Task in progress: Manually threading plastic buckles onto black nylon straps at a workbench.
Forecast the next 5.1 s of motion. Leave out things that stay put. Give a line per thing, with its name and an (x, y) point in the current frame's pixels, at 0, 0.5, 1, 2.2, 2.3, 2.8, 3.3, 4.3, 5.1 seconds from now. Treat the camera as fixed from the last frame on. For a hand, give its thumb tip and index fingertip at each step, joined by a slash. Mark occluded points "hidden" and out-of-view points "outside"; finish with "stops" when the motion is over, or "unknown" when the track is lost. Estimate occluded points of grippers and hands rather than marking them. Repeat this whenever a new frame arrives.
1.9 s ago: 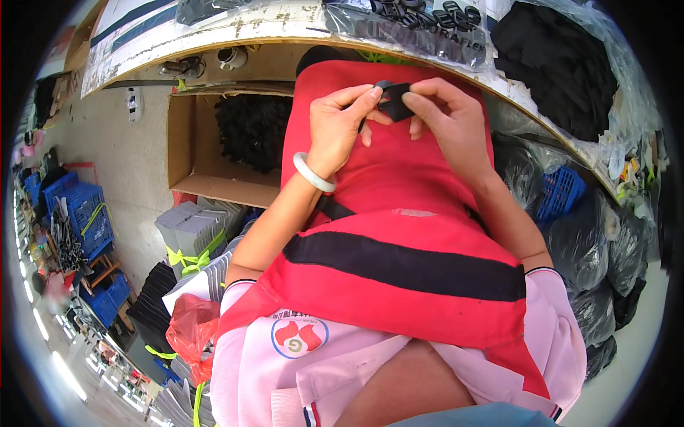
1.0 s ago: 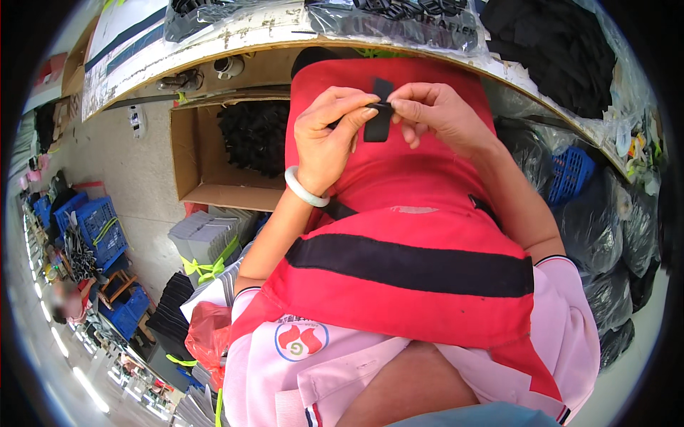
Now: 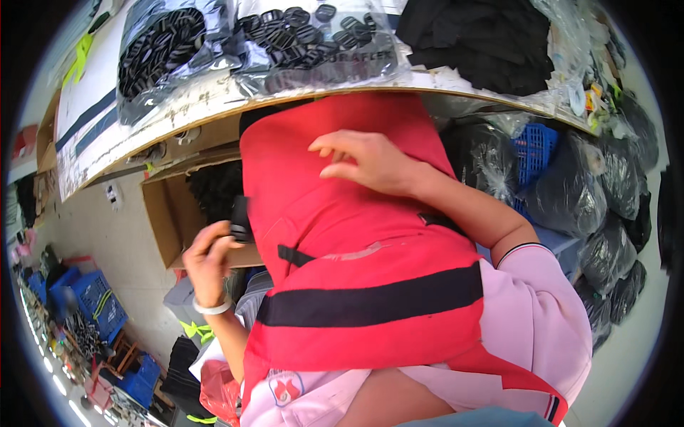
black plastic buckle: hidden (272, 181) (292, 173) (299, 155) (304, 157) (296, 155) (304, 164) hidden hidden
black nylon strap: hidden hidden hidden (337, 172) (338, 171) (311, 159) (302, 166) hidden hidden
left hand: (226, 239)/(228, 230) (277, 182)/(278, 166) (297, 177)/(292, 172) (304, 166)/(301, 154) (302, 168)/(302, 155) (288, 156)/(298, 150) (302, 175)/(301, 162) (245, 203)/(230, 178) (305, 3)/(296, 6)
right hand: (332, 165)/(324, 146) (404, 24)/(399, 16) (405, 24)/(400, 18) (310, 151)/(307, 146) (311, 148)/(302, 144) (317, 156)/(313, 157) (314, 155)/(312, 159) (310, 194)/(305, 185) (321, 185)/(318, 179)

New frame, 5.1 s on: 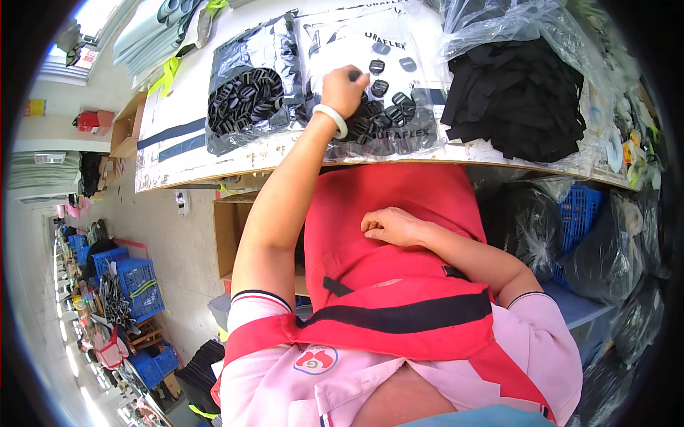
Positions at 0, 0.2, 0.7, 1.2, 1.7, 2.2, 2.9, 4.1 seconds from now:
handful of black plastic buckles: (355, 79) (342, 96) (357, 192) (364, 222) (369, 232) (361, 229) (364, 211) (355, 213)
black plastic buckle: hidden hidden (374, 189) (382, 204) (387, 206) (376, 196) stops
black nylon strap: hidden hidden hidden hidden hidden (494, 87) (408, 219) (400, 215)
left hand: (368, 77)/(361, 78) (346, 66)/(351, 73) (352, 164)/(363, 166) (379, 207)/(384, 199) (386, 208)/(391, 207) (376, 201)/(379, 203) (377, 203)/(377, 194) (372, 206)/(371, 196)
right hand: (369, 234)/(368, 229) (376, 207)/(374, 197) (382, 195)/(381, 196) (407, 196)/(406, 207) (451, 109)/(451, 103) (490, 74)/(485, 64) (385, 190)/(385, 197) (381, 187)/(379, 176)

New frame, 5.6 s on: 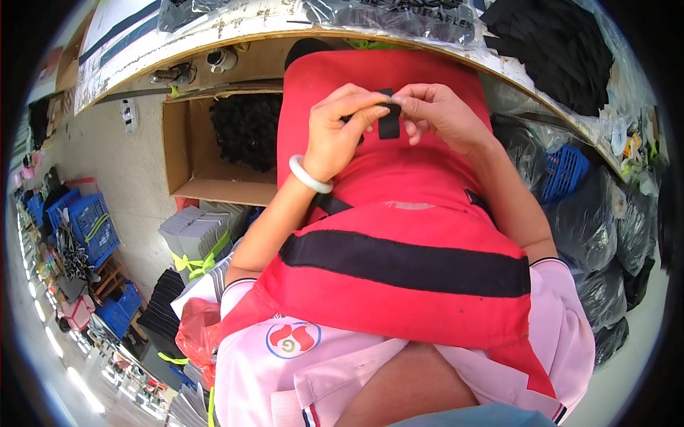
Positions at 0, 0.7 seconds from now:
black plastic buckle: (388, 106) (391, 144)
left hand: (381, 112)/(386, 99) (382, 149)/(390, 137)

